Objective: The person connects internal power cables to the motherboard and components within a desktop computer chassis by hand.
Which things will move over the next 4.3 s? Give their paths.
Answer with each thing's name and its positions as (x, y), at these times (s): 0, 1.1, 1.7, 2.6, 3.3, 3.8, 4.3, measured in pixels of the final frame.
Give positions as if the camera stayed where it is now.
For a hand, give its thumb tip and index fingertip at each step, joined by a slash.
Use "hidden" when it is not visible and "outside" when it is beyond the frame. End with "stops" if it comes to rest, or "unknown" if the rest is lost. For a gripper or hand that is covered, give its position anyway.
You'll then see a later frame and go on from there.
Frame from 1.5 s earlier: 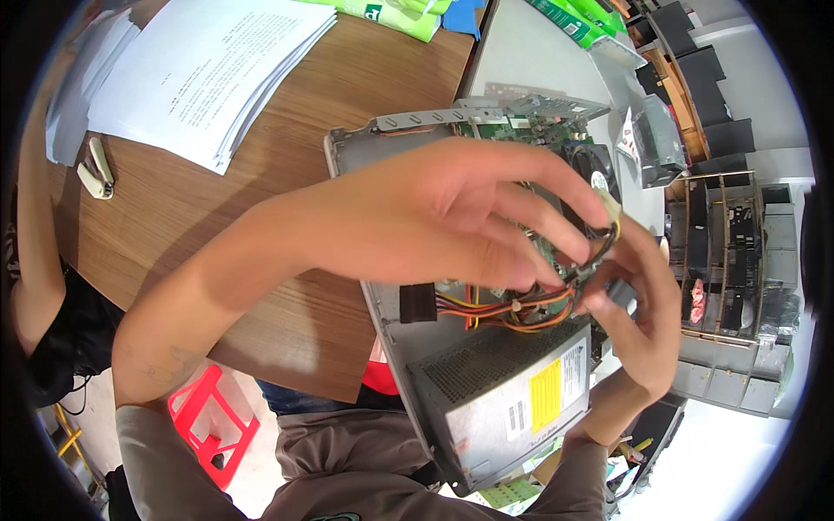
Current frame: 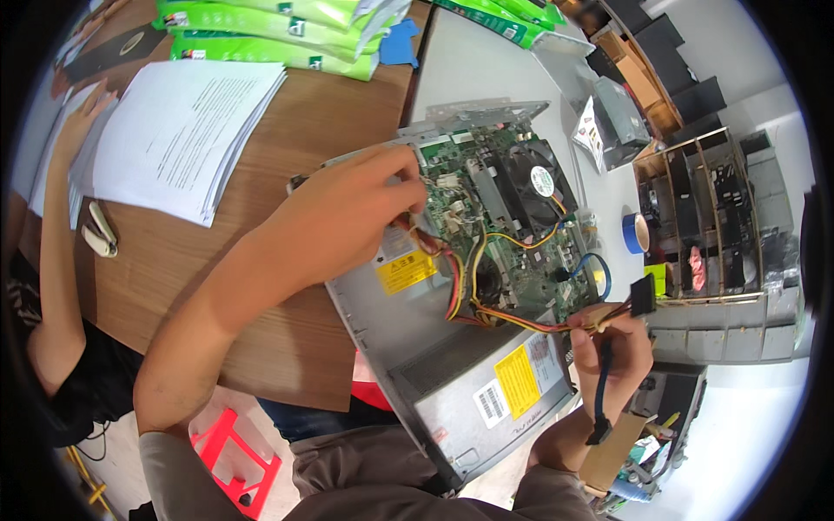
bundle of red, yellow and black power cables: (472, 297) (475, 290) (499, 302) (504, 264) (467, 265) (466, 263) (453, 269)
blue SATA cable: (603, 339) (606, 323) (597, 327) (561, 293) (619, 270) stops
left hand: (388, 215)/(414, 210) (439, 282)/(472, 259) (477, 269)/(507, 272) (521, 322)/(529, 252) (521, 310)/(506, 268) (520, 335)/(509, 278) (504, 444)/(514, 382)
right hand: (575, 327)/(600, 320) (548, 323)/(541, 308) (550, 327)/(553, 298) (606, 275)/(598, 234) (578, 312)/(583, 261) (526, 298)/(528, 249) (537, 294)/(540, 267)

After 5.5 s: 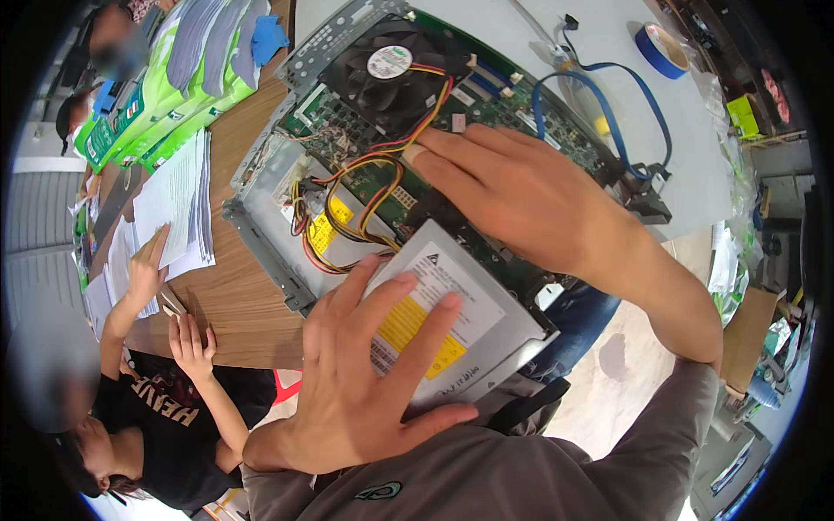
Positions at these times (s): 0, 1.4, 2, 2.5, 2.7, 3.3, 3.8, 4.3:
grey metal power supply unit: (437, 326) (411, 334) stops
bundle of red, yellow and black power cables: (352, 202) (348, 206) (350, 202) (346, 199) (347, 200) (325, 190) (323, 206) (310, 199)
left hand: (464, 417)/(447, 310) (384, 263)/(401, 231) (379, 259)/(396, 219) (378, 244)/(392, 192) (383, 250)/(392, 196) (392, 253)/(418, 208) (385, 258)/(404, 231) (382, 263)/(416, 223)
right hand: (479, 195)/(435, 157) (476, 215)/(440, 174) (510, 210)/(430, 174) (477, 209)/(427, 168) (491, 207)/(421, 169) (466, 213)/(414, 171) (492, 219)/(462, 175) (471, 261)/(466, 210)

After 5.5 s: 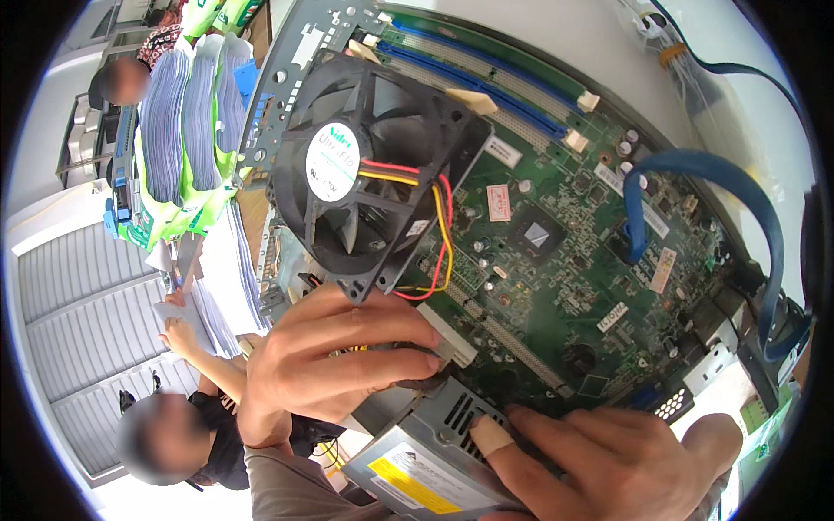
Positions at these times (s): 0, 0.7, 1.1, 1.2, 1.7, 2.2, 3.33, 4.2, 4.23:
grey metal power supply unit: (430, 462) (424, 464) (426, 473) (427, 469) (443, 463) (453, 455) (369, 422) (313, 388) (310, 380)
bundle of red, yellow and black power cables: (352, 349) (360, 326) (337, 288) (359, 330) (377, 318) (377, 318) (288, 306) hidden hidden
left hand: (412, 376)/(425, 358) (408, 381)/(432, 366) (399, 365)/(439, 349) (394, 385)/(418, 353) (402, 485)/(411, 387) (434, 510)/(356, 421) (268, 458)/(233, 381) (296, 420)/(279, 359) (300, 420)/(284, 359)
right hand: (497, 509)/(496, 429) (501, 510)/(487, 443) (504, 515)/(479, 453) (496, 511)/(490, 440) (500, 504)/(490, 393) (491, 487)/(528, 340) (362, 489)/(380, 383) (438, 409)/(415, 344) (432, 409)/(408, 345)

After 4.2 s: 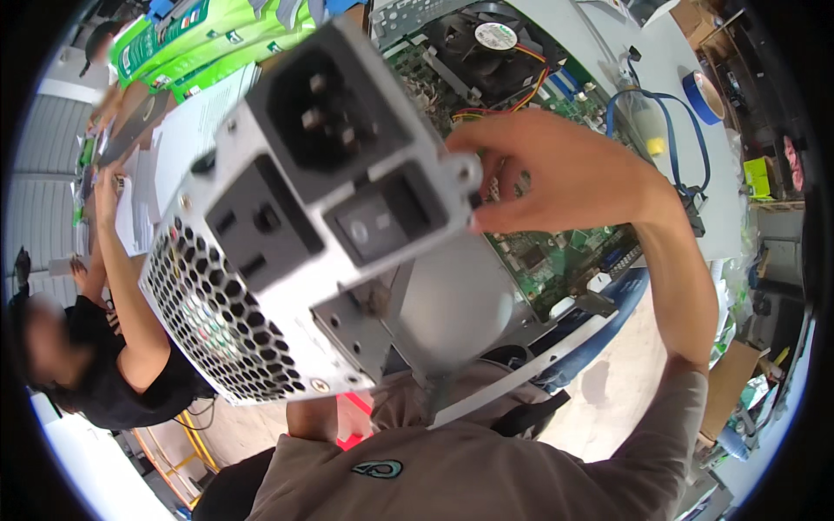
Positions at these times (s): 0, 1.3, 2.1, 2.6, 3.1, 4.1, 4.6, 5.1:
grey metal power supply unit: (297, 228) (381, 261) (421, 207) (462, 183) (447, 193) (431, 202) (438, 216) (429, 223)
left hand: (261, 281)/(249, 220) (365, 309)/(331, 259) (404, 297)/(281, 235) (404, 290)/(295, 213) (404, 288)/(295, 215) (413, 290)/(299, 213) (404, 298)/(307, 226) (404, 294)/(308, 222)
right hand: (481, 224)/(463, 173) (549, 178)/(530, 86) (550, 202)/(529, 165) (587, 192)/(581, 149) (556, 176)/(545, 156) (547, 188)/(519, 152) (550, 194)/(525, 158) (525, 208)/(494, 157)

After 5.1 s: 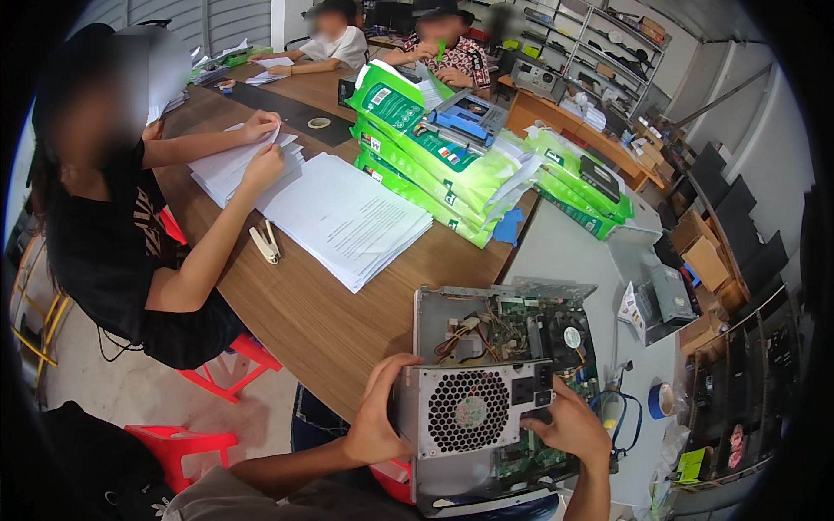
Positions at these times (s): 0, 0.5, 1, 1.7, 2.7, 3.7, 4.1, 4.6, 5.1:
grey metal power supply unit: (473, 408) (461, 418) (473, 406) (485, 414) (474, 411) (481, 401) (461, 415) (442, 404) (460, 410)
left hand: (431, 437)/(413, 360) (432, 442)/(399, 364) (434, 434)/(414, 359) (444, 441)/(426, 362) (436, 434)/(418, 363) (443, 438)/(424, 361) (429, 439)/(402, 368) (380, 384)/(395, 366) (421, 425)/(399, 363)
right hand: (522, 427)/(524, 393) (523, 433)/(528, 418) (528, 423)/(533, 420) (539, 421)/(537, 414) (531, 427)/(539, 428) (539, 418)/(538, 405) (527, 419)/(525, 393) (519, 422)/(523, 397) (519, 423)/(525, 401)

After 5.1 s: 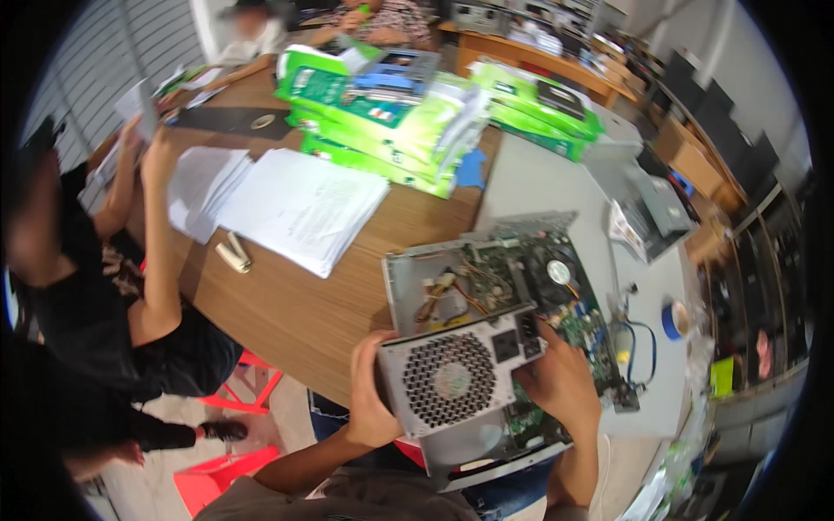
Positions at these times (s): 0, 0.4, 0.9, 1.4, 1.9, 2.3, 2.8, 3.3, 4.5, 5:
grey metal power supply unit: (459, 373) (477, 371) (482, 365) (487, 361) (491, 359) (490, 365) (483, 353) (481, 366) (486, 387) (489, 406)
bundle of red, yellow and black power cables: (446, 296) (446, 296) (446, 296) (446, 296) (446, 296) (446, 296) (446, 296) (446, 296) (484, 295) (494, 309)
left hand: (423, 396)/(385, 337) (436, 411)/(395, 332) (447, 410)/(400, 330) (453, 406)/(407, 330) (453, 406)/(409, 329) (446, 409)/(406, 334) (448, 404)/(405, 326) (443, 409)/(406, 332) (429, 380)/(438, 394) (402, 407)/(466, 406)
right hand: (524, 374)/(526, 349) (531, 372)/(527, 345) (532, 368)/(534, 342) (547, 365)/(551, 354) (560, 368)/(556, 346) (561, 368)/(558, 351) (555, 362)/(557, 350) (553, 369)/(558, 369) (571, 361)/(552, 330) (550, 388)/(559, 337)

